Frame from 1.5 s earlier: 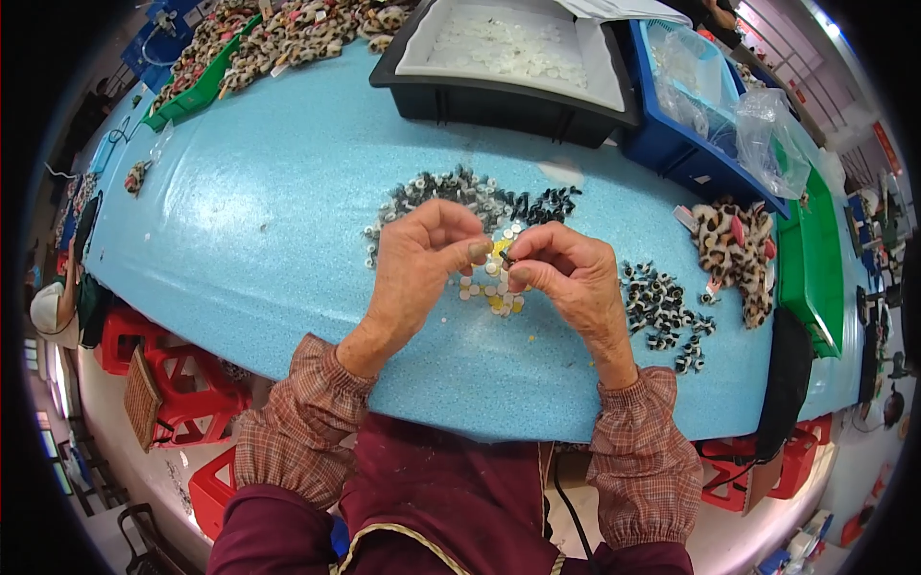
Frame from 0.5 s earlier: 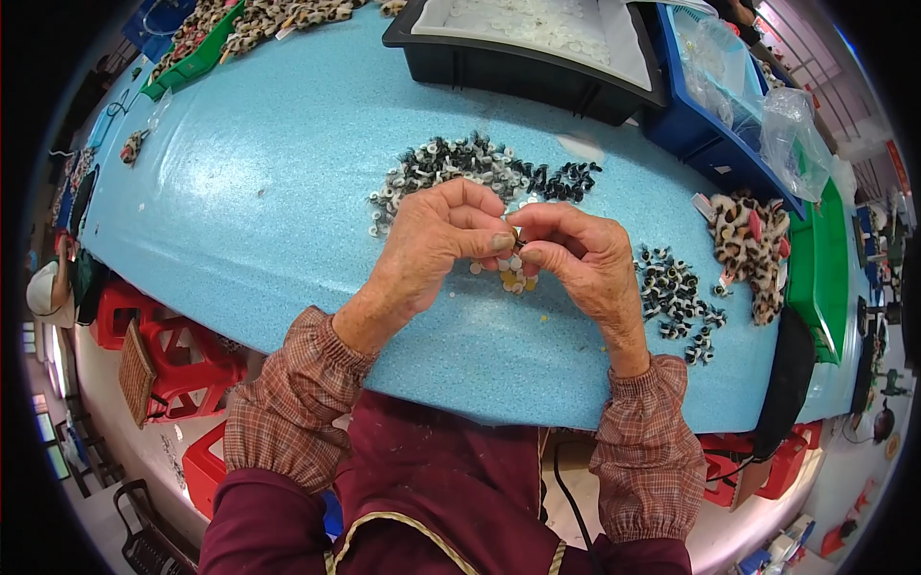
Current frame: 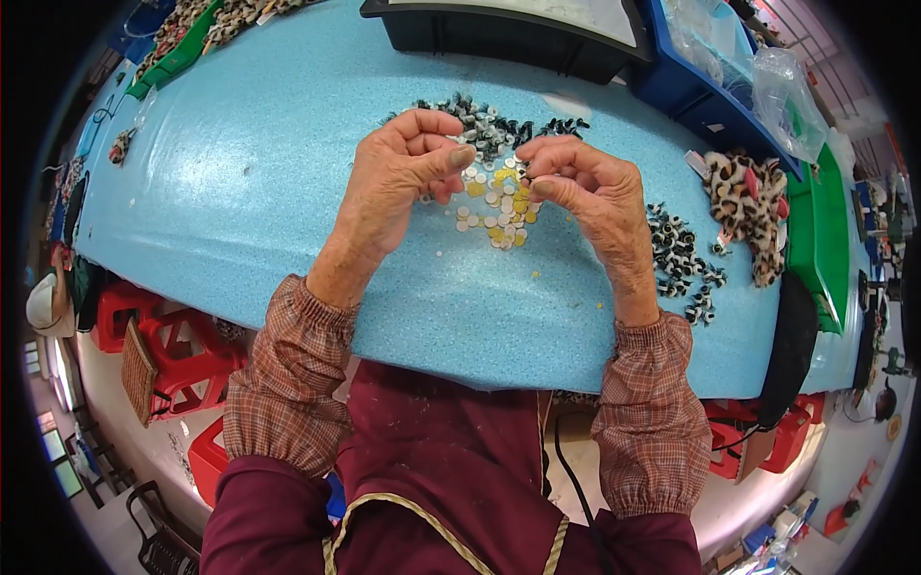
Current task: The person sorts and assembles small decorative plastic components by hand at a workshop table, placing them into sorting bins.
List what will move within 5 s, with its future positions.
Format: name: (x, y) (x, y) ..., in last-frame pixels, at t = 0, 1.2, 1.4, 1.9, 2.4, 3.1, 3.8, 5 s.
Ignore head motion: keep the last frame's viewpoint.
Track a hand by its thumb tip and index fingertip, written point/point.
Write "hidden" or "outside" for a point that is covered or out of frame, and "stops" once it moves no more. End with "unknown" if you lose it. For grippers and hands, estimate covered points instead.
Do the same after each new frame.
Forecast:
small black plastic toy eye: (524, 175) (511, 180) (510, 180) (554, 160) (592, 144) (620, 161) hidden hidden
left hand: (468, 149)/(459, 130) (496, 166)/(490, 171) (496, 169)/(495, 172) (471, 158)/(488, 138) (452, 124)/(442, 101) (459, 118)/(449, 95) (484, 154)/(480, 149) (487, 190)/(487, 181)
right hand: (533, 181)/(530, 170) (516, 190)/(513, 166) (512, 195)/(510, 163) (520, 188)/(512, 167) (594, 140)/(584, 136) (625, 160)/(614, 159) (605, 189)/(601, 174) (557, 153)/(551, 140)

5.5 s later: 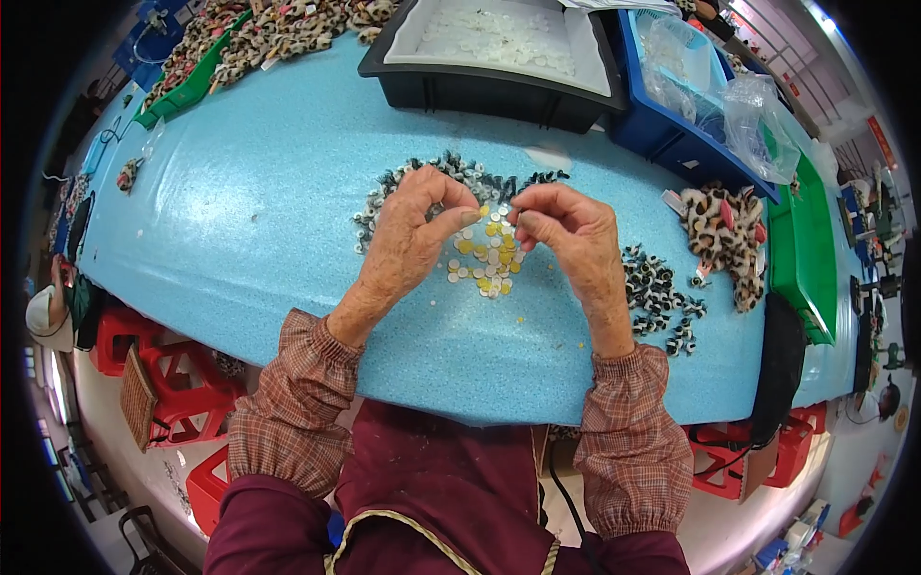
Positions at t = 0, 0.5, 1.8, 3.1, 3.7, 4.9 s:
small black plastic toy eye: (511, 217) (492, 223) (507, 226) (488, 241) (484, 242) (517, 209)
left hand: (469, 217)/(463, 215) (479, 208)/(481, 219) (406, 239)/(406, 229) (478, 233)/(474, 235) (469, 220)/(478, 218) (370, 221)/(378, 193)
right hand: (522, 214)/(515, 202) (497, 229)/(493, 217) (505, 230)/(510, 226) (491, 249)/(491, 229) (489, 246)/(488, 229) (522, 201)/(514, 205)

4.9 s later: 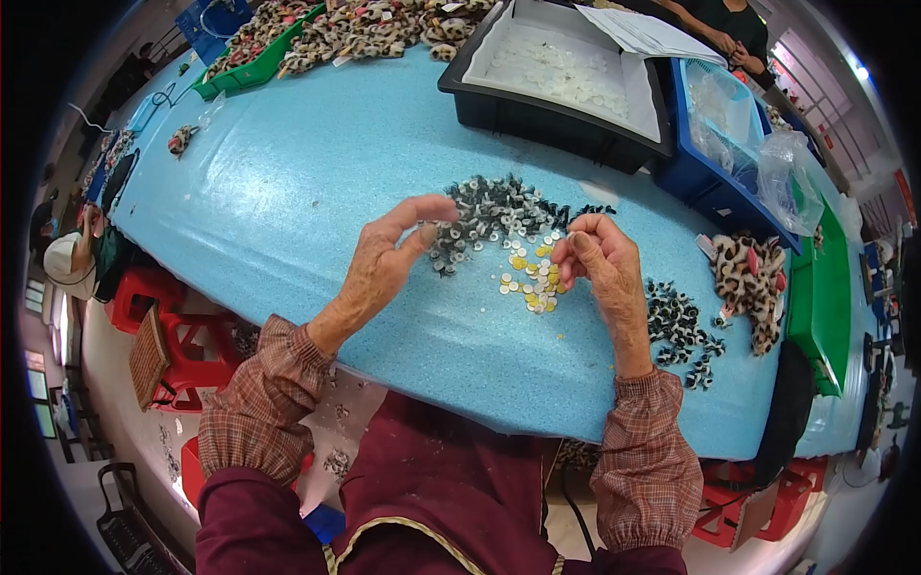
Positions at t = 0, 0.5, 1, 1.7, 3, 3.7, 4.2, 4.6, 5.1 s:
small black plastic toy eye: (567, 236) (594, 222) (585, 221) (600, 226) hidden hidden hidden hidden hidden
left hand: (432, 226)/(441, 202) (517, 246)/(475, 187) (506, 247)/(486, 217) (493, 273)/(490, 260) (483, 285)/(486, 275) (490, 280)/(493, 269) (537, 304)/(539, 296) (532, 313)/(536, 307) (539, 261)/(534, 261)
right hand: (573, 229)/(564, 232) (598, 218)/(585, 222) (596, 215)/(582, 221) (620, 215)/(591, 216) (642, 336)/(647, 328) (633, 342)/(647, 327) (636, 244)/(637, 237) (617, 225)/(618, 213) (607, 222)/(607, 218)

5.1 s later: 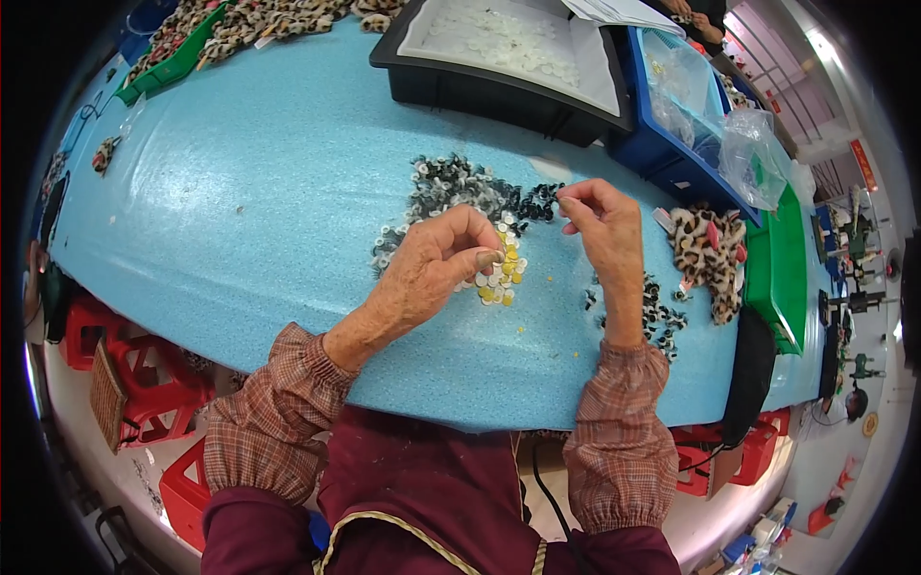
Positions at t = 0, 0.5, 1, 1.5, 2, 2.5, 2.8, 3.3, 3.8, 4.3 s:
small black plastic toy eye: (558, 194) (493, 240) (489, 244) (489, 241) (483, 249) (486, 244) (481, 255) (502, 230) (505, 227) (478, 244)
left hand: (491, 254)/(486, 255) (477, 241)/(480, 238) (476, 237)/(480, 239) (471, 233)/(475, 236) (474, 237)/(476, 240) (474, 236)/(474, 238) (477, 243)/(474, 244) (426, 196)/(423, 190) (451, 251)/(453, 239) (460, 231)/(461, 229)
right hand: (560, 202)/(559, 197) (500, 244)/(496, 229) (488, 254)/(489, 250) (497, 247)/(489, 223) (492, 253)/(486, 229) (492, 250)/(487, 230) (487, 251)/(485, 233) (508, 233)/(507, 224) (505, 234)/(509, 219) (485, 254)/(486, 234)

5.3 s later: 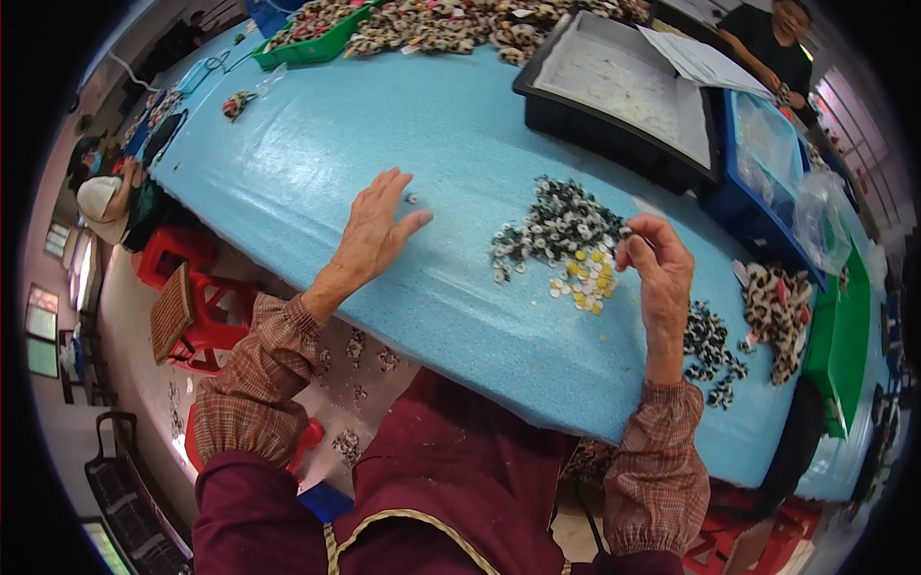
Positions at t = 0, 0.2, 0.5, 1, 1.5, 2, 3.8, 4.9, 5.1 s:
left hand: (428, 215)/(408, 175) (497, 267)/(473, 209) (583, 233)/(584, 206) (604, 245)/(612, 235) (603, 226)/(606, 214) (602, 219)/(604, 210) (601, 255)/(603, 253) (615, 252)/(611, 247) (610, 252)/(606, 250)
right hand: (627, 235)/(623, 225) (628, 233)/(624, 224) (635, 236)/(627, 226) (618, 235)/(618, 233) (705, 280)/(706, 279) (706, 286)/(711, 284) (622, 268)/(616, 262) (622, 261)/(623, 266) (618, 261)/(618, 266)

